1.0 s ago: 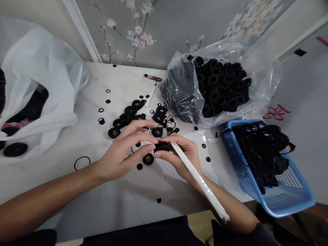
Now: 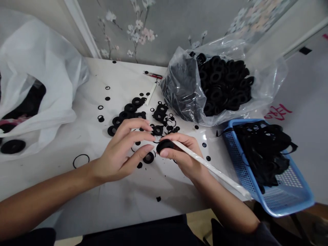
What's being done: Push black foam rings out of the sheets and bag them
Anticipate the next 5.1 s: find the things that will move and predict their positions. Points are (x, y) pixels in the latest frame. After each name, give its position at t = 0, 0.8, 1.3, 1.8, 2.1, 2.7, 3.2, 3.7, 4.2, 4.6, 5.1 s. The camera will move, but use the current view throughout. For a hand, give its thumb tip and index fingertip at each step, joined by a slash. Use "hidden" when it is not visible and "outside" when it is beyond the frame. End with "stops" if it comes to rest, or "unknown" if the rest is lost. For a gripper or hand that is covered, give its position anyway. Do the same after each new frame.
long white-handled blade tool: (210, 169) (208, 168) (199, 182) (196, 182) (195, 184) (194, 183) (204, 164) (205, 154) (191, 174) (193, 155) (192, 168)
black foam ring: (166, 147) (163, 141) (162, 145) (157, 143) (154, 143) (155, 146) (161, 142) (165, 137) (160, 148) (162, 140) (160, 144)
black foam ring: (148, 157) (148, 157) (148, 157) (148, 157) (148, 157) (148, 157) (148, 157) (154, 149) (153, 148) (155, 141) (153, 144)
black foam ring: (112, 131) (112, 131) (112, 131) (112, 131) (112, 131) (112, 131) (112, 131) (112, 131) (112, 131) (113, 129) (146, 144)
left hand: (148, 146)/(154, 143) (146, 141)/(150, 135) (154, 147)/(157, 144) (149, 146)/(152, 138) (152, 147)/(157, 143) (150, 151)/(155, 141) (153, 153)/(156, 142) (153, 156)/(154, 146) (158, 160)/(155, 145) (130, 134)/(115, 128) (151, 150)/(154, 139)
right hand: (158, 153)/(161, 143) (158, 148)/(159, 133) (160, 151)/(158, 137) (163, 150)/(164, 132) (162, 153)/(161, 137) (156, 153)/(155, 143) (163, 143)/(163, 135) (162, 144)/(164, 129) (152, 164)/(157, 140) (155, 148)/(158, 137) (152, 157)/(157, 138)

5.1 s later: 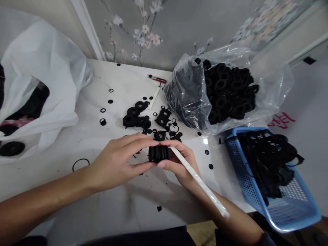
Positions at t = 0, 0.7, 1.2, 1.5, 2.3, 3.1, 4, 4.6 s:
long white-handled blade tool: (199, 180) (201, 170) (206, 170) (207, 174) (205, 188) (202, 196) (192, 194) hidden
black foam ring: (165, 153) (168, 147) (174, 145) (175, 147) (171, 150) (171, 155) (167, 146) (181, 148)
black foam ring: (158, 154) (162, 148) (169, 145) (169, 148) (164, 149) (163, 156) (163, 152) (174, 152)
black foam ring: (152, 154) (156, 149) (163, 146) (163, 148) (158, 149) (158, 159) (159, 158) (169, 157)
black foam ring: (146, 124) (145, 125) (155, 142) (156, 148) (151, 148) (149, 160) (154, 162) (162, 158)
left hand: (155, 159)/(158, 147) (145, 132)/(153, 117) (151, 150)/(163, 126) (157, 157)/(169, 137) (155, 160)/(163, 137) (159, 167)/(167, 148) (162, 165)/(168, 151) (170, 192)/(154, 140)
right hand: (157, 167)/(161, 146) (160, 156)/(162, 141) (168, 150)/(169, 135) (165, 158)/(169, 137) (161, 166)/(168, 136) (160, 169)/(165, 138) (153, 173)/(163, 135) (183, 143)/(150, 149)

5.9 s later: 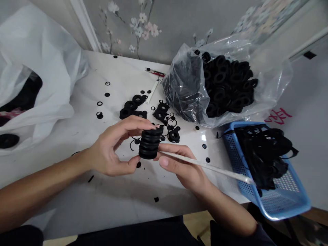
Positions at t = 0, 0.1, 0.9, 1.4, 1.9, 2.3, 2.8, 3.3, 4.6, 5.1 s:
long white-handled blade tool: (205, 165) (206, 172) (195, 190) (187, 186) (184, 187) (191, 185) (176, 176) (172, 176) (176, 180) (185, 187)
black foam ring: (148, 153) (145, 151) (149, 156) (148, 160) (148, 164) (148, 166) (151, 165) (151, 160) (151, 160) (152, 165)
black foam ring: (149, 146) (146, 145) (151, 150) (150, 155) (151, 159) (151, 160) (152, 158) (153, 153) (154, 153) (154, 157)
black foam ring: (151, 138) (147, 137) (152, 144) (153, 149) (153, 153) (153, 155) (153, 150) (154, 146) (156, 147) (155, 150)
black foam ring: (153, 131) (148, 130) (155, 138) (157, 142) (157, 148) (156, 149) (154, 143) (155, 139) (158, 140) (157, 144)
left hand: (139, 157)/(154, 129) (138, 157)/(148, 128) (140, 159)/(156, 141) (141, 161)/(161, 148) (142, 165)/(164, 153) (140, 165)/(162, 151) (144, 168)/(152, 143) (142, 148)/(146, 148) (141, 127)/(136, 135) (150, 164)/(158, 146)
right hand: (157, 161)/(149, 146) (156, 167)/(151, 145) (164, 155)/(165, 149) (165, 151)/(162, 152) (169, 152)/(164, 159) (166, 153)/(162, 157) (148, 171)/(153, 137) (155, 160)/(152, 142) (155, 161)/(157, 141) (151, 168)/(155, 140)

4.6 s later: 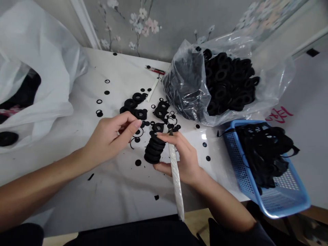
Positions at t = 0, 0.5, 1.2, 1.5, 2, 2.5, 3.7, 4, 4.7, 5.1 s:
long white-handled blade tool: (176, 178) (185, 185) (182, 186) (186, 188) (199, 177) (187, 163) (194, 145) (193, 145) (180, 171) (200, 146)
black foam ring: (152, 158) (153, 163) (152, 164) (148, 160) (161, 125) hidden hidden hidden hidden hidden
black foam ring: (154, 151) (154, 155) (152, 156) (149, 153) (162, 117) hidden hidden hidden hidden hidden
black foam ring: (156, 145) (156, 148) (152, 148) (150, 146) (163, 109) hidden hidden hidden hidden hidden
black foam ring: (158, 138) (158, 142) (152, 141) (151, 139) (164, 100) hidden hidden hidden hidden hidden
black foam sheet piece: (161, 110) (161, 110) (161, 110) (161, 110) (161, 110) (161, 110) (156, 122) (154, 123) (155, 124) (163, 128)
left hand: (141, 125)/(136, 133) (150, 162)/(158, 144) (145, 164)/(157, 133) (143, 160)/(157, 133) (155, 126)/(167, 90) (204, 79)/(199, 56) (150, 146)/(146, 139) (151, 147)/(146, 140) (149, 142)/(147, 140) (141, 140)/(143, 132)
right hand: (155, 159)/(157, 139) (151, 166)/(155, 138) (154, 164)/(161, 132) (153, 169)/(165, 138) (168, 152)/(175, 128) (164, 141)/(167, 123) (157, 140)/(159, 141) (156, 140)/(159, 141) (156, 139)/(152, 144) (172, 125)/(172, 126)

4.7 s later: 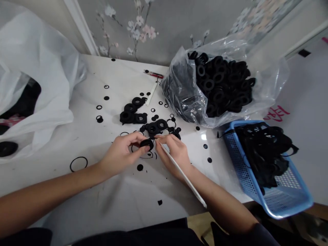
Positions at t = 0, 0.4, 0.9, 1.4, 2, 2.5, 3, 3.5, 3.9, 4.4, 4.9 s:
long white-handled blade tool: (183, 175) (202, 149) (187, 171) (198, 165) (225, 148) (208, 137) (197, 136) (197, 136) (210, 139) (196, 154) (187, 157)
black foam sheet piece: (156, 128) (164, 132) (166, 129) (166, 129) (169, 134) (157, 132) (155, 134) (156, 134) (161, 130) (158, 124) (160, 123)
black foam ring: (147, 145) (144, 143) (149, 145) (157, 148) (152, 155) stops
left hand: (151, 146)/(149, 144) (143, 145)/(145, 137) (149, 145)/(148, 137) (139, 138)/(138, 115) (164, 128)/(160, 120) (153, 132)/(153, 137) (152, 140)/(156, 142) (152, 140)/(157, 144) (156, 136)/(154, 128) (160, 134)/(156, 133) (156, 136)/(155, 135)
right hand: (158, 143)/(154, 148) (173, 128)/(173, 129) (153, 149)/(151, 136) (156, 147)/(154, 144) (196, 122)/(185, 116) (177, 133)/(180, 137) (170, 135)/(177, 140) (167, 135)/(173, 140) (173, 130)/(177, 136) (167, 134)/(167, 137) (167, 131)/(166, 138)

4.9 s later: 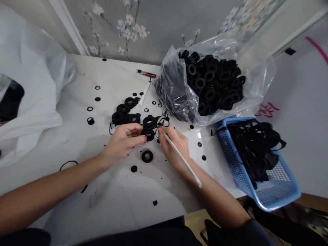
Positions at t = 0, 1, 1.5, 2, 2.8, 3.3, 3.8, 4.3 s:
long white-handled blade tool: (180, 157) (186, 143) (204, 129) (190, 129) (198, 138) (197, 137) (197, 137) (182, 176)
black foam sheet piece: (152, 124) (152, 127) (162, 128) (152, 135) (150, 141) (151, 142) (150, 142) (146, 144)
black foam ring: (148, 135) (143, 130) (121, 132) (133, 154) (133, 154) (133, 154) (133, 154) hidden
left hand: (149, 138)/(147, 136) (149, 133)/(145, 136) (124, 133)/(111, 135) (143, 149)/(139, 137) (150, 141)/(147, 142) (149, 141)/(149, 142) (149, 141)/(147, 143) (148, 144)/(146, 142)
right hand: (160, 132)/(159, 138) (159, 133)/(159, 135) (172, 120)/(174, 126) (170, 124)/(173, 129) (163, 135)/(166, 139) (162, 135)/(167, 140) (161, 137)/(166, 141) (155, 143)/(148, 146)

